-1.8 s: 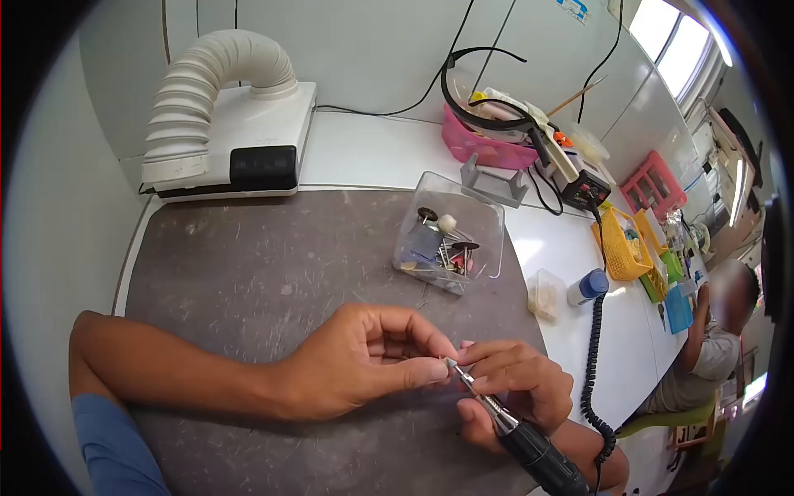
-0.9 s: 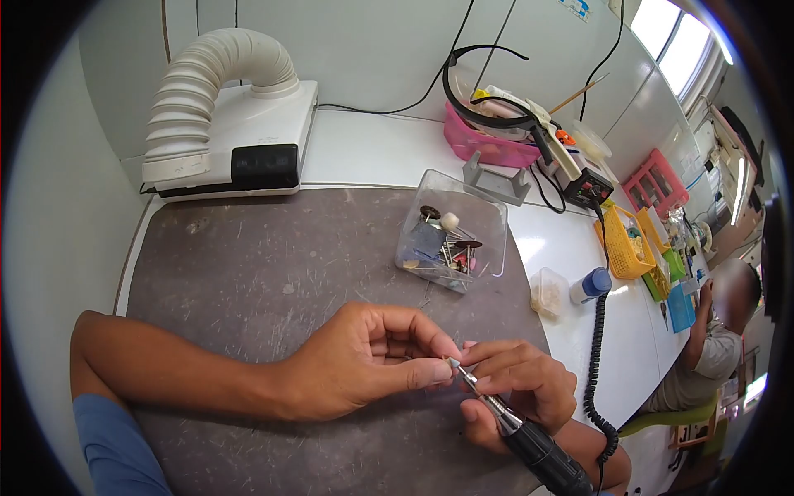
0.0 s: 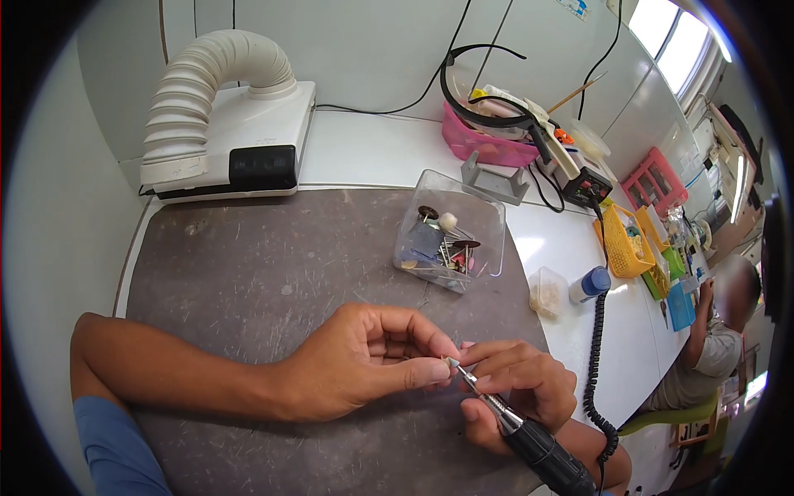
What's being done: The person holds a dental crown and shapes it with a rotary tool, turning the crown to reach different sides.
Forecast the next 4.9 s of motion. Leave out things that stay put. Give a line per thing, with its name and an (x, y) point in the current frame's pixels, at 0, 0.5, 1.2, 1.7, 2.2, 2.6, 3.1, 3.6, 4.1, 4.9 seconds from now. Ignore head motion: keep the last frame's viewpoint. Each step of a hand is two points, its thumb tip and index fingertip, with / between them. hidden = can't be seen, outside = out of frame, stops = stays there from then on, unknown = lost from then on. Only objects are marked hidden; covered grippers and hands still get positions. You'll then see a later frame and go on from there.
black and silver rotary handpiece: (527, 439) (527, 442) (538, 431) (539, 428) (537, 429) (537, 430) (537, 431) (538, 430) (536, 431) (553, 415)
left hand: (442, 372)/(451, 360) (443, 371)/(452, 359) (442, 366)/(457, 355) (440, 369)/(456, 357) (442, 371)/(456, 358) (441, 372)/(457, 359) (440, 368)/(454, 358) (440, 364)/(456, 356) (440, 364)/(456, 354) (441, 358)/(460, 346)
right hand: (456, 404)/(483, 380) (457, 403)/(482, 383) (463, 399)/(486, 374) (464, 396)/(489, 370) (462, 399)/(485, 375) (463, 400)/(485, 373) (461, 399)/(486, 373) (462, 398)/(486, 371) (463, 399)/(487, 371) (479, 389)/(496, 368)

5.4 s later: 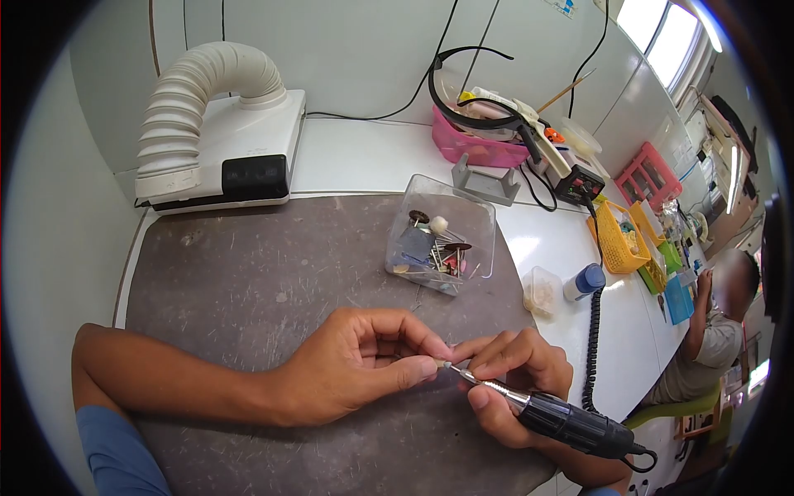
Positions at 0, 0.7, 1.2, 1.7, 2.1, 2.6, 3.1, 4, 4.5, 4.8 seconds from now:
small ivory dental crown: (440, 363) (441, 360) (440, 363) (440, 367) (439, 367) (439, 359) (438, 363) (442, 361) (414, 314) (419, 324)
black and silver rotary handpiece: (546, 415) (541, 421) (539, 422) (538, 424) (538, 422) (547, 418) (539, 421) (540, 421) (559, 383) (559, 380)
left hand: (433, 369)/(444, 357) (434, 360)/(447, 354) (433, 366)/(445, 358) (429, 372)/(437, 361) (432, 375)/(440, 361) (432, 367)/(440, 356) (431, 367)/(442, 355) (437, 361)/(447, 354) (401, 317)/(410, 308) (412, 359)/(420, 356)
right hand: (472, 394)/(487, 370) (465, 396)/(480, 376) (460, 397)/(474, 377) (459, 400)/(476, 379) (459, 398)/(472, 377) (466, 394)/(480, 374) (464, 394)/(478, 378) (465, 394)/(482, 370) (493, 347)/(507, 331) (493, 343)/(508, 329)

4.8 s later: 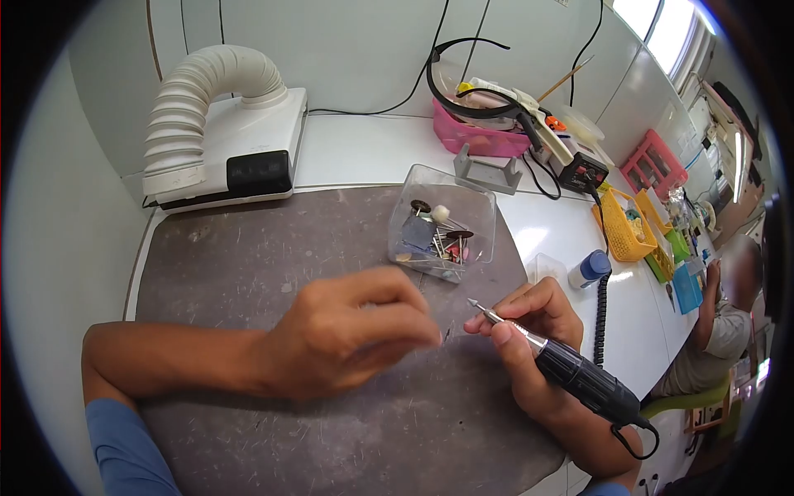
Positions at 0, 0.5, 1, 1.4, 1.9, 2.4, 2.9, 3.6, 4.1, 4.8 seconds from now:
small ivory dental crown: (420, 310) (429, 327) (440, 346) (439, 358) (451, 346) (442, 356) (438, 356) (429, 331) stops
black and silver rotary handpiece: (561, 366) (566, 363) (532, 387) (530, 394) (547, 371) (543, 374) (536, 372) (568, 376) (535, 415) (512, 417)
left hand: (412, 345)/(420, 341) (434, 372)/(433, 361) (434, 353)/(429, 333) (429, 345)/(418, 346) (407, 349)/(398, 359) (433, 357)/(437, 349) (430, 362)/(439, 349) (425, 333)/(439, 328) stops
right hand: (494, 328)/(508, 314) (503, 325)/(505, 311) (452, 354)/(480, 330) (448, 362)/(480, 340) (461, 350)/(486, 323) (459, 358)/(477, 336) (456, 360)/(470, 339) (522, 338)/(490, 343) (454, 380)/(488, 353) (448, 370)/(469, 353)

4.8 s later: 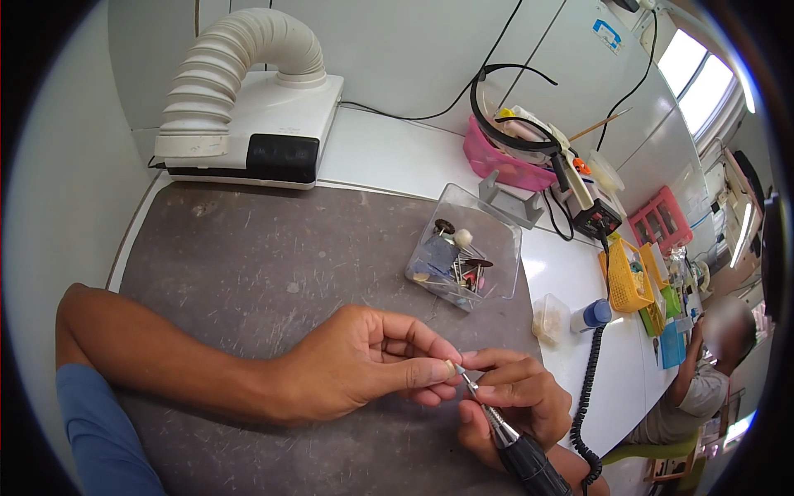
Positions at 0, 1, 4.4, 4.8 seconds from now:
left hand: (448, 365)/(453, 364) (447, 373)/(454, 369) (443, 383)/(454, 372) (443, 381)/(455, 372)

